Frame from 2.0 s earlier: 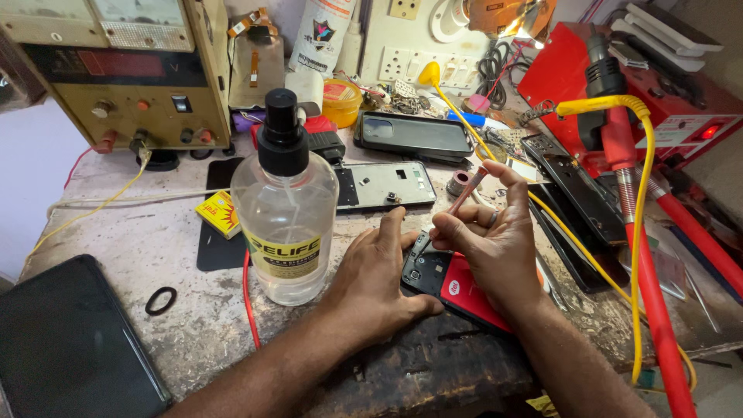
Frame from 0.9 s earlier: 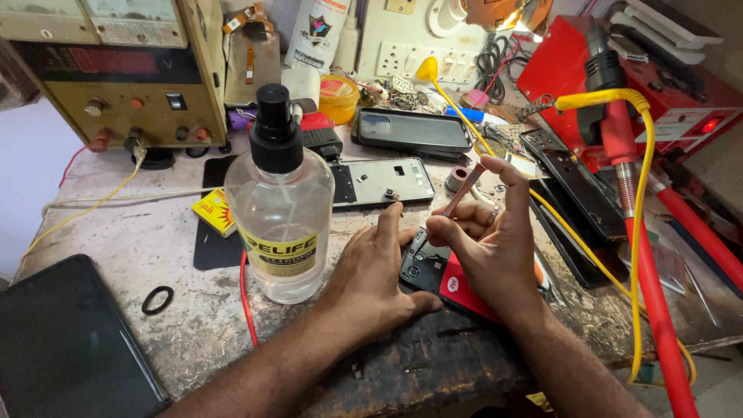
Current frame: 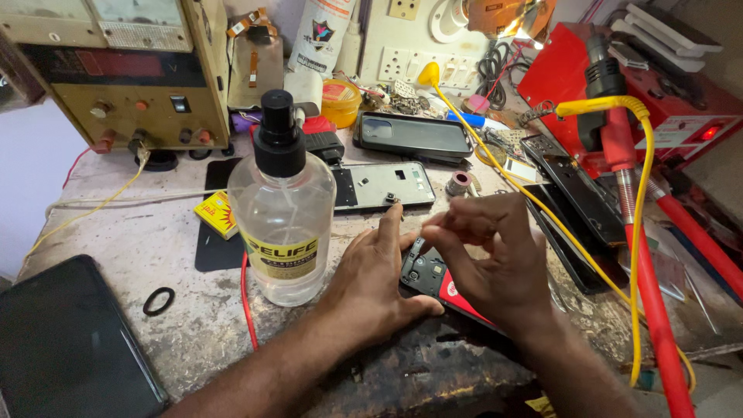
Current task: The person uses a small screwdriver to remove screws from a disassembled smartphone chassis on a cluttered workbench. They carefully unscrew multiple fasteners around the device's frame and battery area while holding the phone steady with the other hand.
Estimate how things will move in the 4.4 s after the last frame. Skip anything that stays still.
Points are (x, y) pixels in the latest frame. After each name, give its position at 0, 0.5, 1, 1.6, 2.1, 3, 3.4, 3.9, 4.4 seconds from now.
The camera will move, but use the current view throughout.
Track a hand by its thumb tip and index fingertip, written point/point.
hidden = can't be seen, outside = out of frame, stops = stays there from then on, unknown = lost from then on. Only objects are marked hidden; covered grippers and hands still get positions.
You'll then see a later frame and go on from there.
small pink screwdriver: (439, 228) (438, 223) (438, 224) (431, 230) (494, 191) (524, 190) (523, 194) (481, 207) (455, 216)
opened smartphone with red battery: (455, 293) (454, 295) (453, 292) (458, 276) (476, 289) (478, 289) (477, 291) (469, 287) (456, 288)
right hand: (430, 234)/(460, 199) (425, 246)/(453, 196) (430, 243)/(458, 191) (420, 252)/(449, 203) (473, 213)/(526, 160) (512, 200)/(552, 158) (516, 201)/(561, 158) (463, 229)/(515, 171) (437, 243)/(482, 183)

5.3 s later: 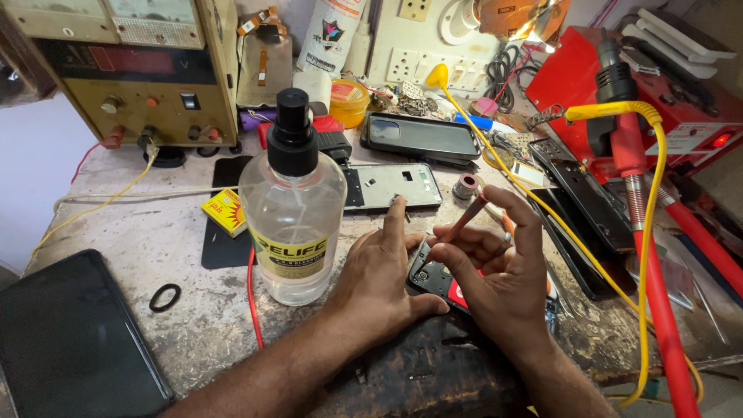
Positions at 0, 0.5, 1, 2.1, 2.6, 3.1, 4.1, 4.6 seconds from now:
small pink screwdriver: (459, 224) (449, 232) (444, 237) (443, 245) (440, 246) (445, 244) (445, 243) (439, 242)
opened smartphone with red battery: (461, 295) (470, 282) (473, 282) (474, 279) (473, 282) stops
right hand: (441, 252)/(486, 192) (433, 257)/(472, 202) (433, 259)/(464, 206) (426, 266)/(473, 215) (429, 268)/(467, 219) (433, 264)/(470, 213) (431, 265)/(471, 219) (426, 265)/(461, 215)

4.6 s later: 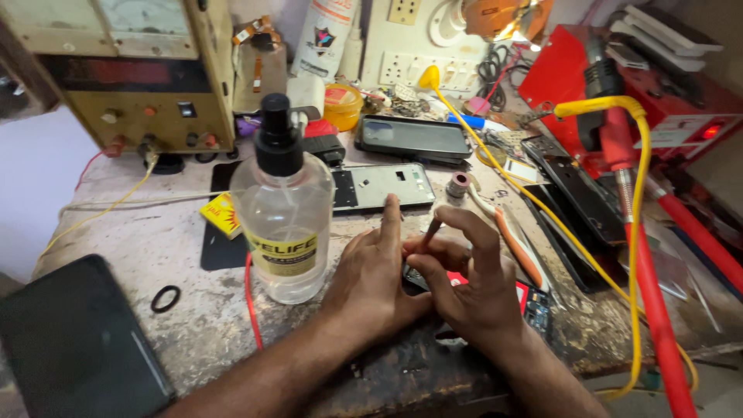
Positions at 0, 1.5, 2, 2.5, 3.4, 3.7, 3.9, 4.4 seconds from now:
small pink screwdriver: (427, 238) (567, 244) (560, 227) (536, 232) (561, 237) (546, 231) (541, 225) (497, 146)
small solder wire spool: (457, 185) (457, 185) (457, 185) (457, 185) (457, 185) (457, 185) (457, 185) (474, 158)
white and orange toothbrush: (506, 230) (506, 230) (506, 230) (506, 230) (548, 202) (540, 204) (542, 197) (541, 169)
left hand: (437, 296)/(386, 189) (448, 331)/(434, 259) (457, 334)/(451, 291) (458, 331)/(446, 258) (456, 336)/(452, 262) (454, 334)/(449, 264) (459, 334)/(453, 260) (461, 334)/(454, 263)
right hand: (416, 261)/(447, 211) (554, 250)/(570, 225) (543, 236)/(561, 209) (519, 255)/(539, 241) (540, 244)/(549, 238) (526, 238)/(533, 236) (515, 228)/(526, 226) (475, 157)/(484, 138)

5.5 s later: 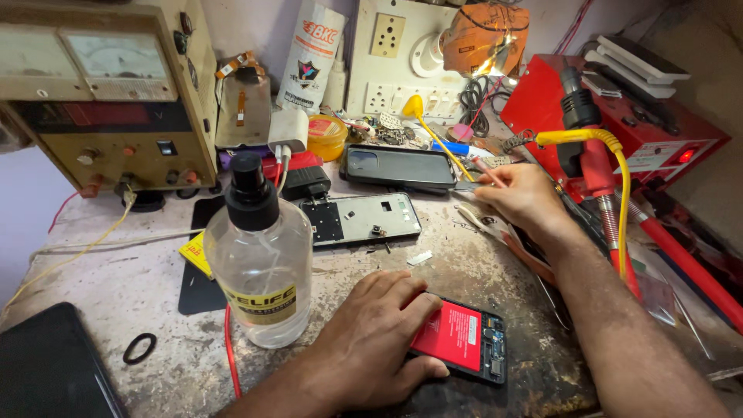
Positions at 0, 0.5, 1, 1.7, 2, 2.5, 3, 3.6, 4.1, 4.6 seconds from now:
small pink screwdriver: (496, 180) (490, 170) (506, 208) (499, 228) (489, 234) (486, 218) (463, 224) (475, 213) (493, 221) (470, 216)
small flat metal pry tool: (467, 186) (456, 169) (430, 176) stops
right hand: (477, 196)/(480, 190) (468, 181)/(473, 170) (488, 228)/(498, 220) (485, 235)/(491, 228) (481, 244)/(488, 241) (474, 231)/(483, 226) (450, 240)/(453, 233) (463, 225)/(464, 222) (485, 233)/(486, 227) (463, 221)/(469, 220)

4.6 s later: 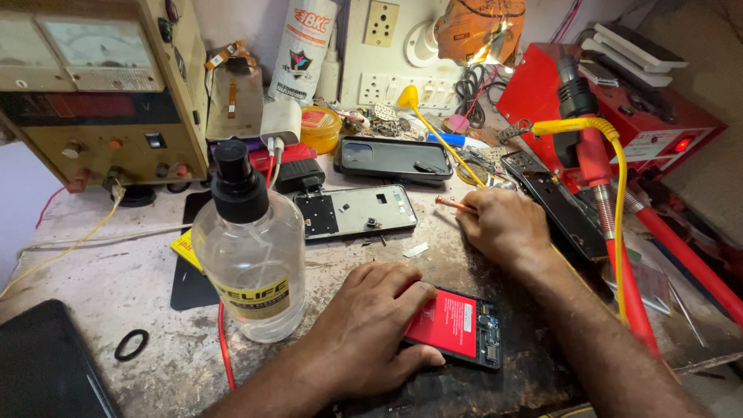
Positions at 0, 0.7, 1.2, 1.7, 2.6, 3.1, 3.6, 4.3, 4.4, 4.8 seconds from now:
small pink screwdriver: (467, 208) (477, 211) (487, 204) (481, 228) (505, 240) (506, 248) (504, 258) (490, 241) (493, 237) (488, 243)
left hand: (440, 366)/(429, 289) (440, 366)/(429, 289) (438, 368)/(428, 293) (440, 367)/(429, 283) (437, 365)/(428, 285) (439, 366)/(430, 284) (439, 364)/(431, 284) (436, 373)/(428, 276) stops
right hand: (460, 213)/(466, 212) (467, 223)/(472, 213) (477, 209)/(479, 201) (468, 239)/(473, 233) (495, 251)/(497, 248) (492, 252)/(499, 242) (490, 271)/(499, 265) (473, 255)/(483, 249) (471, 249)/(484, 233) (476, 241)/(482, 234)

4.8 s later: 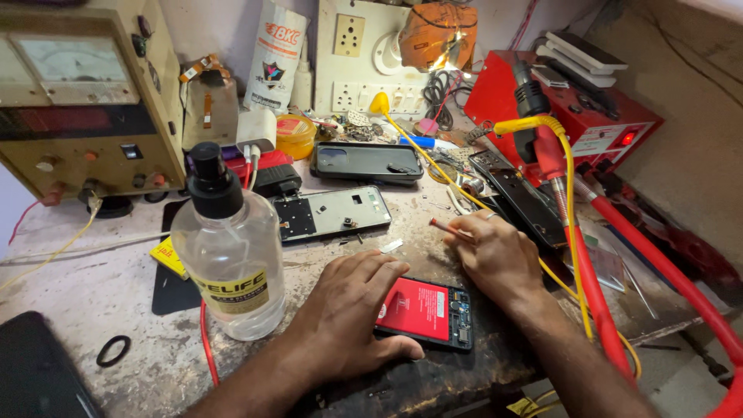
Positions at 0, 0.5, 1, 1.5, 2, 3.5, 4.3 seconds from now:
small pink screwdriver: (459, 235) (473, 265) (466, 265) (466, 262) (465, 259) (458, 262) (457, 258)
left hand: (419, 358)/(401, 265) (413, 356)/(380, 231) (416, 353)/(384, 237) (399, 288)/(379, 222) (405, 292)/(382, 215) (412, 288)/(399, 233) (412, 291)/(395, 235)
right hand: (447, 234)/(453, 227) (480, 275)/(473, 254) (477, 279)/(466, 268) (473, 273)/(467, 259) stops

